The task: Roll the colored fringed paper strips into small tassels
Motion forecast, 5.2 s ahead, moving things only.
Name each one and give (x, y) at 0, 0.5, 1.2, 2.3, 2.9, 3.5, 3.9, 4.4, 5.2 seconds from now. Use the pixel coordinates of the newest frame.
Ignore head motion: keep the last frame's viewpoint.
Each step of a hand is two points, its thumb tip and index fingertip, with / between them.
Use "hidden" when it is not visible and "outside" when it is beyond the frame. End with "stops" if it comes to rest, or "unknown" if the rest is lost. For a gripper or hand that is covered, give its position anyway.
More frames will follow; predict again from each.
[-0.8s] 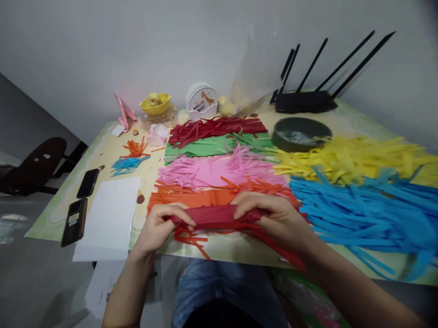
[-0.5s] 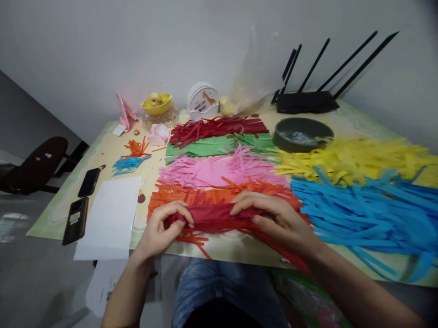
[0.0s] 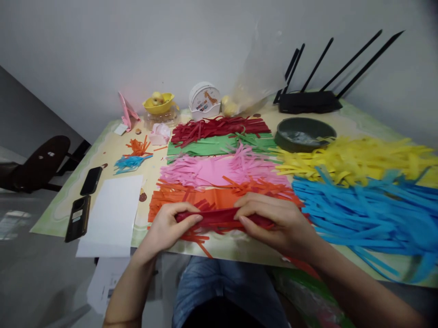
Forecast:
red fringed paper strip: (216, 219) (213, 215) (214, 215) (213, 216) (215, 221) (215, 210) (212, 212) (210, 211) (210, 219)
left hand: (200, 216)/(201, 219) (191, 212)/(199, 208) (191, 215)/(200, 218) (192, 214)/(197, 211) (192, 221)/(199, 225) (204, 219)/(207, 211) (203, 211)/(205, 218) (198, 207)/(206, 206) (198, 219)/(204, 217)
right hand: (239, 215)/(236, 218) (233, 211)/(221, 209) (239, 212)/(227, 216) (234, 213)/(224, 210) (242, 216)/(233, 223) (238, 214)/(222, 213) (220, 210)/(219, 214) (219, 207)/(216, 209) (231, 219)/(218, 230)

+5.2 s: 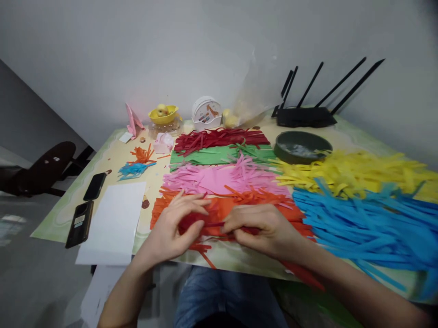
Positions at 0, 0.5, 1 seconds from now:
red fringed paper strip: (214, 226) (213, 213) (199, 200)
left hand: (202, 225)/(209, 224) (202, 216)/(211, 213) (199, 198)/(204, 194)
right hand: (235, 226)/(222, 237) (223, 217)/(210, 207) (208, 202)/(201, 204)

